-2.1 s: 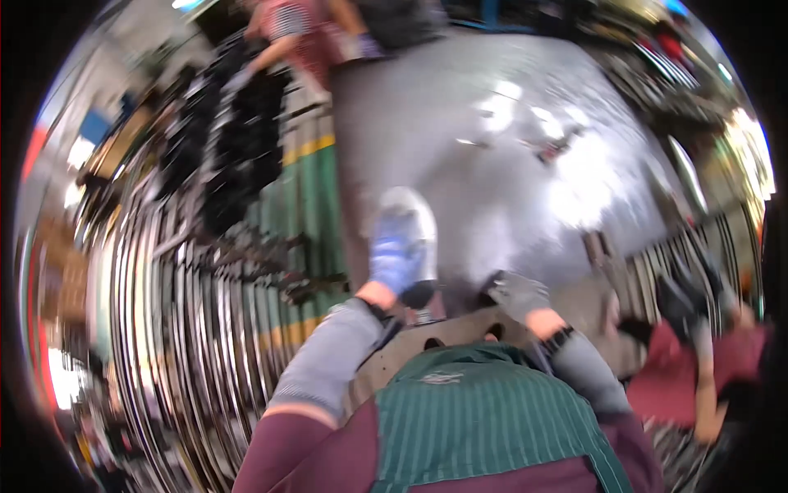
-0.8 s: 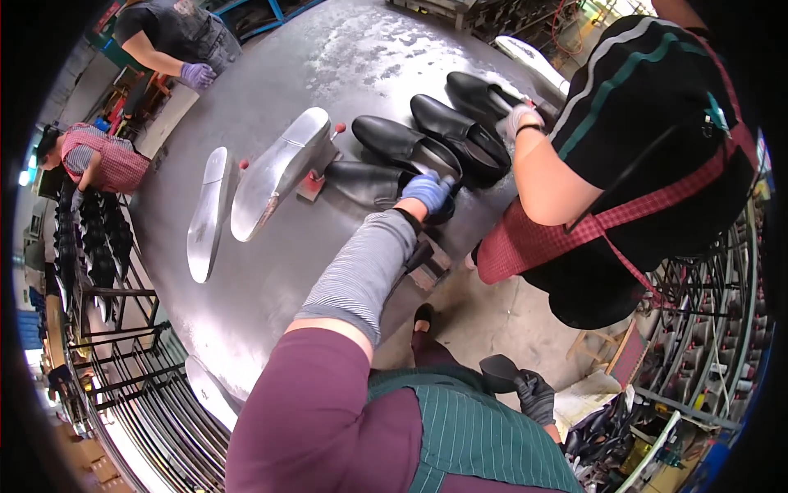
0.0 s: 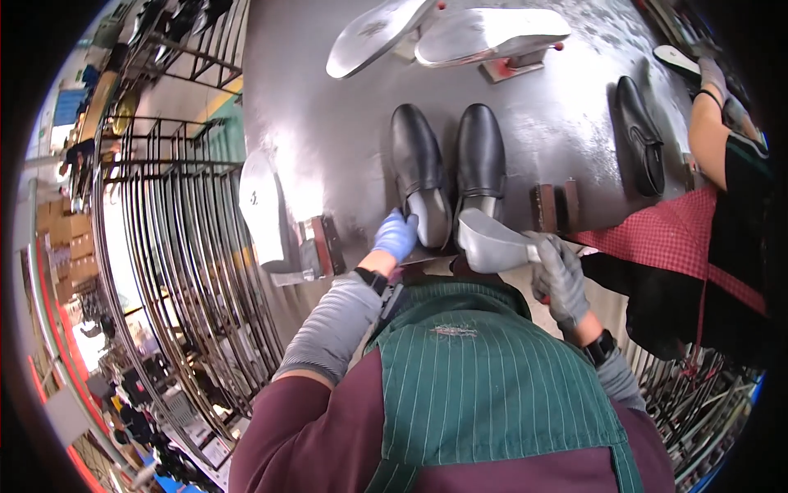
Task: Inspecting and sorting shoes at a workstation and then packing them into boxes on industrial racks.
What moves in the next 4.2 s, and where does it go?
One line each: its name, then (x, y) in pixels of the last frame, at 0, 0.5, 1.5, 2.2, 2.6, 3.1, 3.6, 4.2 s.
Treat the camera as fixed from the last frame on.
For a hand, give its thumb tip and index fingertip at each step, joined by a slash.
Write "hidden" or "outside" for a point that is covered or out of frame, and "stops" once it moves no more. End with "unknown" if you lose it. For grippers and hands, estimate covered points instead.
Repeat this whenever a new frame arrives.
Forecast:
metal heel piece of a last: (492, 243) (384, 185) hidden hidden hidden hidden hidden hidden
black loafer with white underside: (420, 173) (295, 111) (273, 220) (273, 223) (279, 223) (293, 124) outside outside
silver metal shoe last: (492, 36) (492, 36) (492, 36) (492, 36) (492, 36) (492, 36) (425, 38) (306, 123)
metal heel piece of a last: hidden hidden hidden hidden hidden outside outside (229, 115)
left hand: (414, 216)/(397, 211) (329, 241)/(319, 155) (292, 234)/(295, 210) (311, 265)/(302, 230) (277, 269)/(249, 229) (286, 166)/(291, 159) (377, 61)/(395, 68) (264, 130)/(281, 129)
right hand: (545, 244)/(534, 250) (407, 164)/(396, 178) (295, 299)/(301, 294) (309, 291)/(313, 288) (307, 300)/(332, 279) (281, 212)/(310, 168) outside (365, 87)/(372, 88)

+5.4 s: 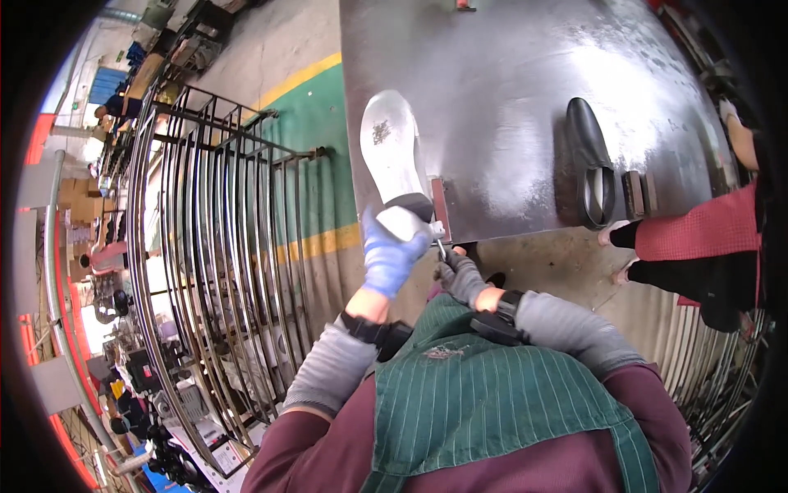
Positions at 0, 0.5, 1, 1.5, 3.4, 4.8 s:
black loafer with white underside: (590, 161) (585, 161) (541, 103) (378, 84) (402, 75) hidden
metal heel piece of a last: (404, 223) (595, 301) (586, 155) (366, 92) hidden hidden
left hand: (426, 231)/(380, 202) (576, 199)/(559, 207) (490, 180)/(499, 140) (368, 51)/(389, 69) (415, 113)/(425, 128) (407, 450)/(411, 446)
right hand: (436, 263)/(431, 261) (612, 313)/(593, 324) (581, 192)/(573, 203) (397, 102)/(382, 106) (417, 149)/(441, 136) (249, 445)/(242, 449)

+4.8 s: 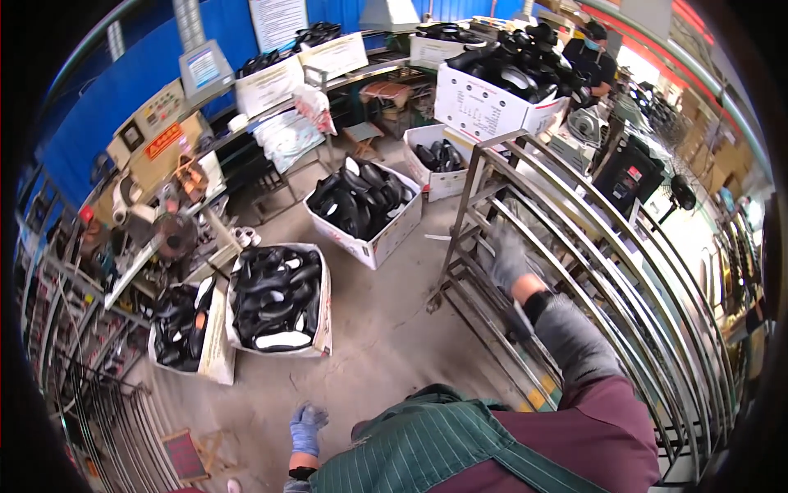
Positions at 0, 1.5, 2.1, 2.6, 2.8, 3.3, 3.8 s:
white cardboard box of black shoes: (364, 210) (364, 210) (362, 213) (365, 220) (362, 216) (338, 187) (290, 232)
black loafer marked 8: hidden hidden (304, 269) (284, 244) (281, 247) (260, 239) hidden
left hand: (309, 407)/(308, 402) (293, 236)/(291, 243) (297, 223)/(292, 221) (291, 229)/(289, 230) (292, 227)/(289, 230) (273, 204)/(269, 207) (252, 303)/(258, 317)
right hand: (486, 249)/(491, 231) (433, 205)/(436, 208) (428, 202)/(434, 205) (425, 208)/(432, 213) (425, 200)/(433, 204) (419, 153)/(425, 153) (351, 151)/(355, 148)

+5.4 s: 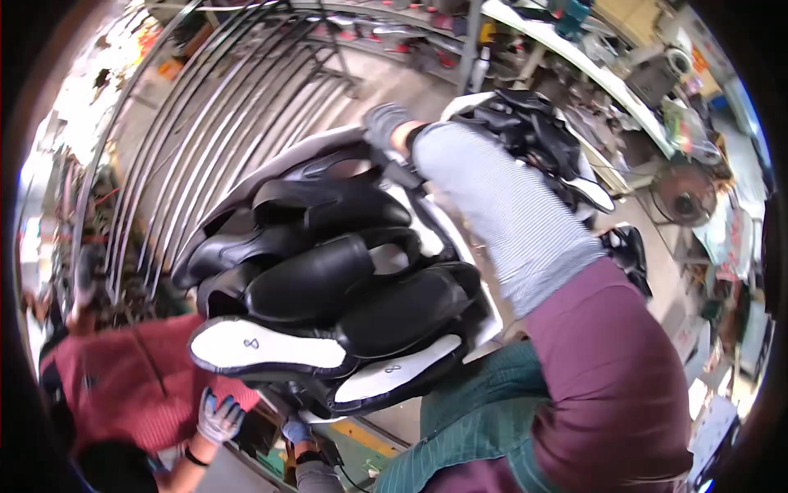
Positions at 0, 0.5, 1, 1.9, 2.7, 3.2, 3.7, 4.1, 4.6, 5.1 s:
white cardboard box of black shoes: (339, 277) (337, 280) (332, 259) stops
black loafer marked 8: (627, 256) (627, 256) (627, 256) (627, 256) (627, 256) (627, 256) (618, 250) (632, 275) (687, 324) (676, 365)
left hand: (294, 410)/(293, 409) (301, 369)/(289, 361) (431, 358)/(426, 359) (573, 369)/(567, 371) (622, 389)/(617, 384) (644, 373)/(640, 361) (653, 365)/(648, 357) (654, 360)/(649, 354) (637, 377)/(629, 372) (584, 454)/(578, 458)
right hand: (373, 133)/(376, 131) (434, 176)/(441, 163) (584, 405)/(586, 403) (627, 393)/(626, 390) (668, 339)/(667, 338) (648, 306)/(648, 292) (623, 281)/(622, 266) (633, 299)/(633, 291) (679, 332)/(678, 331) (693, 347)/(683, 353)

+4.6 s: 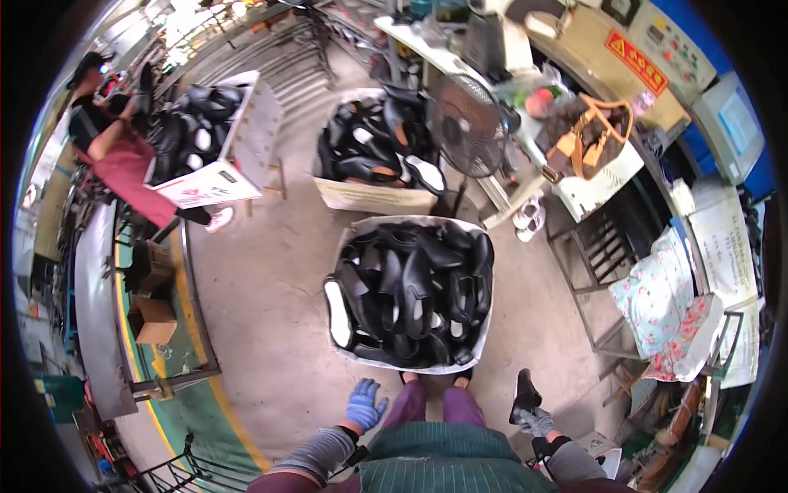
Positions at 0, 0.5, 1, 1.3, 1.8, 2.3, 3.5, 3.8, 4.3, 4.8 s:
black loafer marked 8: (526, 396) (356, 341) (206, 312) (216, 268) (248, 132) (247, 99) (261, 45) (259, 43) (267, 42) (267, 42)
black loafer marked 7: hidden hidden hidden hidden (199, 135) (214, 139) (173, 90) (185, 78) (211, 44) (249, 11)
black loafer marked 7: hidden hidden hidden hidden (190, 162) (199, 163) (167, 100) (175, 82) (198, 48) (230, 27)
left hand: (386, 402)/(377, 387) (298, 460)/(296, 462) (217, 418)/(220, 420) (187, 335)/(189, 334) (205, 162)/(192, 167) (213, 164)/(212, 171) (180, 111)/(180, 114) (194, 91)/(195, 98) (205, 60)/(209, 63) (244, 42)/(244, 45)
right hand: (520, 411)/(521, 410) (434, 368)/(407, 364) (231, 306)/(234, 308) (242, 266)/(242, 274) (271, 122)/(269, 134) (269, 83)/(265, 95) (267, 42)/(273, 44) (265, 49)/(267, 46) (252, 46)/(254, 52) (258, 10)/(260, 11)

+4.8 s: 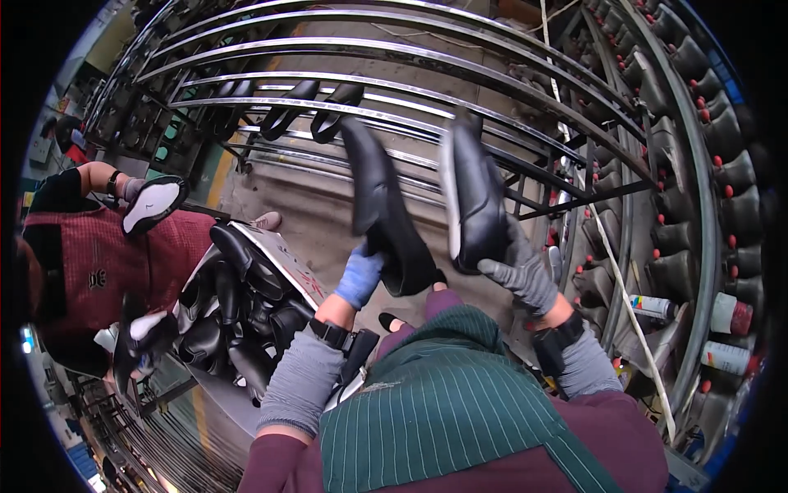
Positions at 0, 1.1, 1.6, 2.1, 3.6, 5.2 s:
black loafer marked 7: (473, 191) (529, 138) stops
black loafer marked 7: (385, 210) (566, 157) stops
black loafer marked 8: hidden (293, 356) (291, 377) (309, 339) (515, 183) (515, 183)
black loafer marked 9: hidden (260, 378) (251, 375) (249, 394) (303, 399) (586, 79)
black loafer with white underside: hidden hidden (266, 420) (255, 403) (295, 483) (441, 249)
left hand: (394, 254)/(395, 232) (348, 333)/(335, 327) (270, 406)/(272, 402) (261, 395)/(267, 386) (285, 443)/(290, 419) (381, 279)/(392, 277)
right hand: (485, 261)/(493, 213) (426, 261)/(401, 248) (314, 349)/(310, 342) (350, 298)/(352, 307) (428, 242)/(419, 243) (468, 317)/(454, 272)

